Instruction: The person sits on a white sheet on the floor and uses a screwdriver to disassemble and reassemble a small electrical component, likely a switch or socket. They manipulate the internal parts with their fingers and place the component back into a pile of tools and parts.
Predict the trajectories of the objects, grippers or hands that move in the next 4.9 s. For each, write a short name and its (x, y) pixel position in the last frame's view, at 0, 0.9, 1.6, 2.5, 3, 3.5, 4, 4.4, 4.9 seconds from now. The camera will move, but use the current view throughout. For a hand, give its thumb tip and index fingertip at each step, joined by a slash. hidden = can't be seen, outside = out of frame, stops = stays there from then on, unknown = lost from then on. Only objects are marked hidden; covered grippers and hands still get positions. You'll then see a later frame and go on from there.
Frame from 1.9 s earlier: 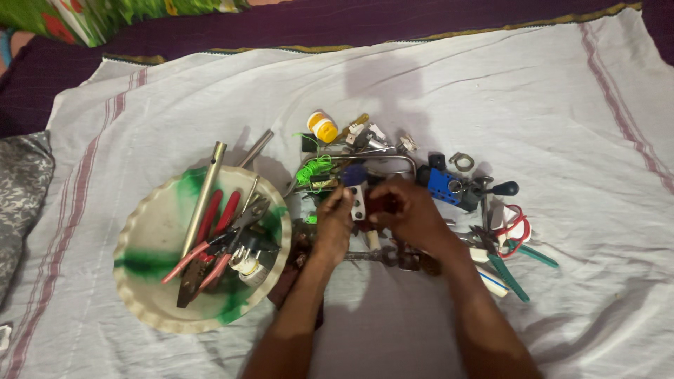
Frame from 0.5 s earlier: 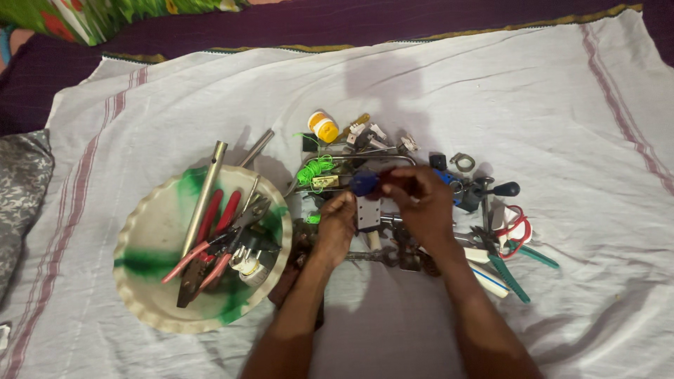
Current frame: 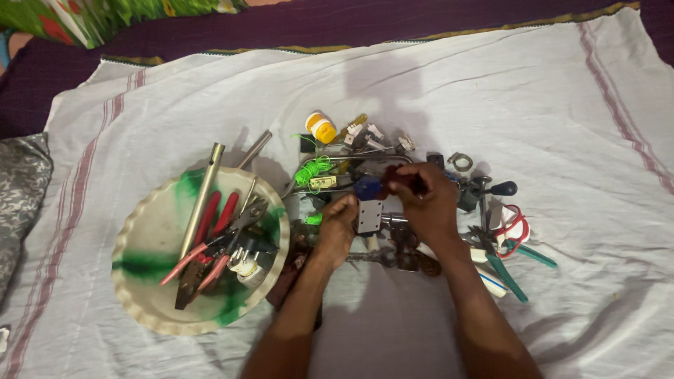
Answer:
silver valve block with blue knob: (369, 205) (370, 206) (374, 210) (381, 217) (387, 226) (367, 207) (359, 201) (353, 204) (352, 202)
small dark red cloth: (400, 181) (398, 181) (394, 191) (398, 191) (398, 190) (400, 180) (383, 201) (377, 209) (373, 217)
left hand: (354, 195)/(370, 201) (357, 196)/(367, 207) (365, 202)/(373, 190) (371, 210)/(384, 202) (379, 216)/(390, 213) (351, 198)/(366, 196) (336, 189)/(360, 191) stops
right hand: (392, 185)/(401, 172) (390, 184)/(399, 171) (401, 184)/(388, 179) (418, 192)/(394, 177) (417, 194)/(395, 184) (411, 184)/(396, 169) (378, 207)/(380, 189) (373, 215)/(372, 200) (369, 226)/(368, 207)

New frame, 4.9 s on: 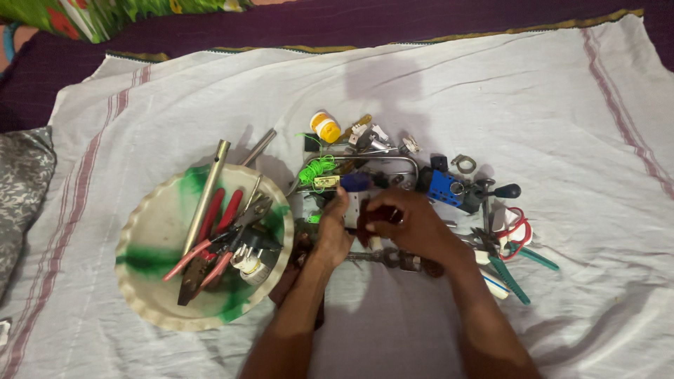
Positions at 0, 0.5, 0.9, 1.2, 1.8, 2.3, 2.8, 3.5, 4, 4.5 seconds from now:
small dark red cloth: (374, 217) (382, 200) (382, 197) (369, 209) (379, 196) (372, 212) (372, 222) (379, 202) (381, 198) (367, 212)
right hand: (369, 226)/(369, 208) (373, 204)/(379, 188) (381, 196)/(382, 179) (360, 220)/(360, 199) (373, 202)/(375, 180) (363, 220)/(363, 205) (364, 230)/(362, 215) (368, 209)/(374, 191) (370, 203)/(376, 184) (377, 217)/(363, 200)

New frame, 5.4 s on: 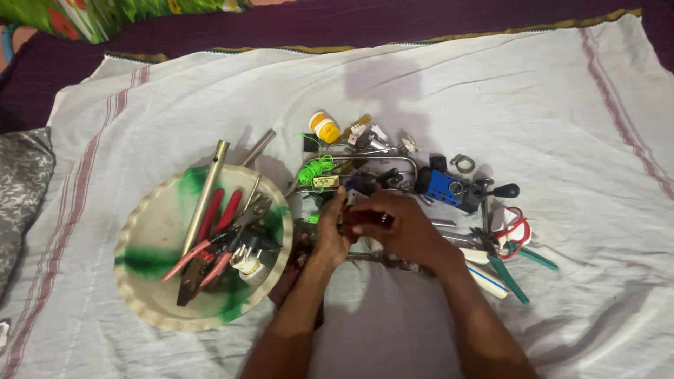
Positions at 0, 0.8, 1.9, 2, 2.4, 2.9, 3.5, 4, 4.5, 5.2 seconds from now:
silver valve block with blue knob: (354, 198) (350, 205) (356, 208) (358, 208) (363, 206) (369, 200) (364, 196) (369, 198) (357, 192) (370, 210)
small dark red cloth: (361, 219) (368, 210) (381, 197) (383, 193) (398, 187) (405, 176) (410, 177) (403, 181) (428, 167) (384, 183)
left hand: (339, 188)/(357, 196) (342, 189)/(358, 196) (345, 191)/(358, 195) (348, 191)/(362, 193) (351, 193)/(363, 186) (376, 206)/(355, 168) (379, 210)/(360, 172) (366, 214)/(365, 177) (371, 200)/(353, 166) (363, 199)/(366, 175)
right hand: (356, 231)/(351, 208) (364, 214)/(364, 195) (372, 194)/(379, 180) (379, 189)/(386, 179) (395, 181)/(402, 175) (411, 171)/(420, 168) (416, 170)/(421, 168) (408, 174)/(412, 171) (434, 166)/(439, 160) (386, 195)/(386, 181)

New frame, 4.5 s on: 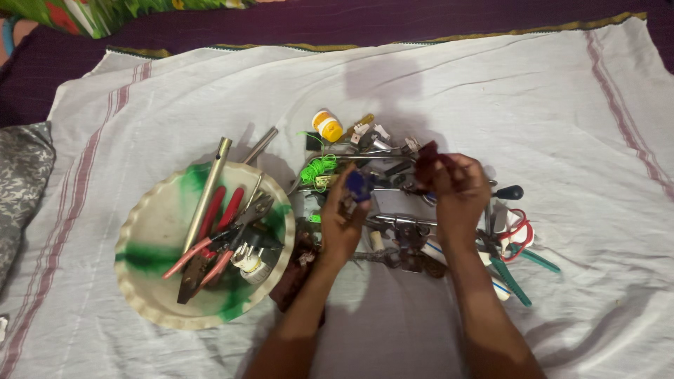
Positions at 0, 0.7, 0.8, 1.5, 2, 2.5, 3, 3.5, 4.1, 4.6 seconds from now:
silver valve block with blue knob: (358, 192) (372, 209) (375, 211) (365, 220) (363, 223) (372, 209) (368, 202) stops
small dark red cloth: (430, 166) (385, 182) (388, 184) (387, 194) (385, 197) (388, 187) (391, 191) (401, 191) (392, 196) (394, 192)
left hand: (372, 200)/(354, 165) (364, 198)/(367, 174) (370, 201)/(371, 178) (356, 195)/(380, 200) (355, 198)/(378, 206) (369, 199)/(369, 179) (377, 208)/(361, 174) (379, 209)/(364, 179) (375, 209)/(360, 179) (384, 212)/(369, 179)
right hand: (436, 166)/(440, 160) (387, 195)/(387, 181) (387, 192)/(389, 178) (398, 197)/(389, 185) (396, 204)/(384, 194) (386, 189)/(389, 186) (388, 187)/(392, 186) (394, 184)/(397, 174) (385, 192)/(383, 179) (386, 188)/(386, 174)

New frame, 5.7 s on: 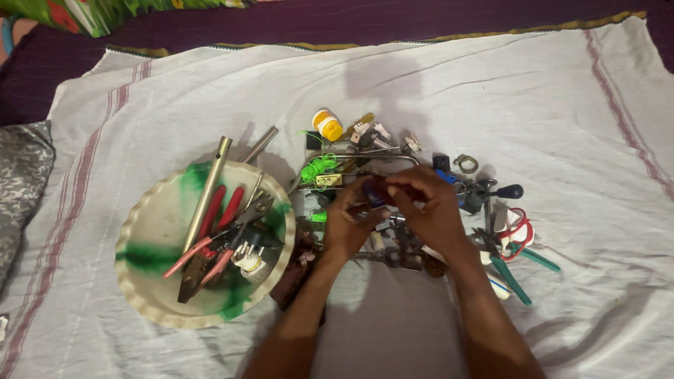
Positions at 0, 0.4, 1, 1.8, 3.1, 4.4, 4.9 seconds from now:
silver valve block with blue knob: (376, 200) (376, 196) (366, 195) (362, 190) (362, 196) (375, 210) (377, 210)
small dark red cloth: (391, 191) (396, 190) (384, 190) (379, 208) (385, 200) (388, 189) (394, 184)
left hand: (389, 212)/(372, 176) (387, 219)/(369, 172) (361, 201)/(363, 197) (356, 199)/(360, 186) (350, 199)/(355, 181) (366, 192)/(377, 187) (370, 193)/(380, 184)
right hand: (392, 193)/(388, 180) (392, 201)/(389, 187) (388, 194)/(387, 180) (373, 217)/(371, 195) (373, 210)/(380, 188) (385, 196)/(390, 175) (397, 184)/(403, 172)

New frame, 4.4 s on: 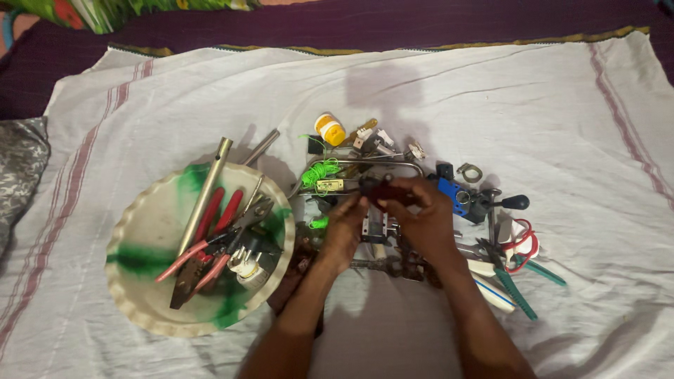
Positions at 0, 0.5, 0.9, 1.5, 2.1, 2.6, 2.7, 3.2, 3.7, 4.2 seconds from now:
silver valve block with blue knob: (374, 216) (376, 216) (375, 219) (372, 221) (356, 214) stops
small dark red cloth: (388, 196) (394, 191) (393, 196) (402, 190) (383, 207) (373, 218) (373, 220) (376, 214) (382, 205) (370, 219)
left hand: (366, 199)/(376, 194) (370, 200)/(379, 190) (369, 199)/(383, 194) (368, 197)/(386, 210) (347, 193)/(365, 199) (347, 195)/(360, 194) (347, 197)/(359, 195) (346, 195)/(356, 196) stops
right hand: (385, 202)/(390, 181) (397, 191)/(403, 179) (392, 197)/(395, 183) (411, 194)/(408, 176) (386, 214)/(384, 194) (377, 227)/(374, 210) (377, 230)/(372, 213) (388, 220)/(371, 206) (377, 220)/(377, 195) (367, 231)/(370, 209)

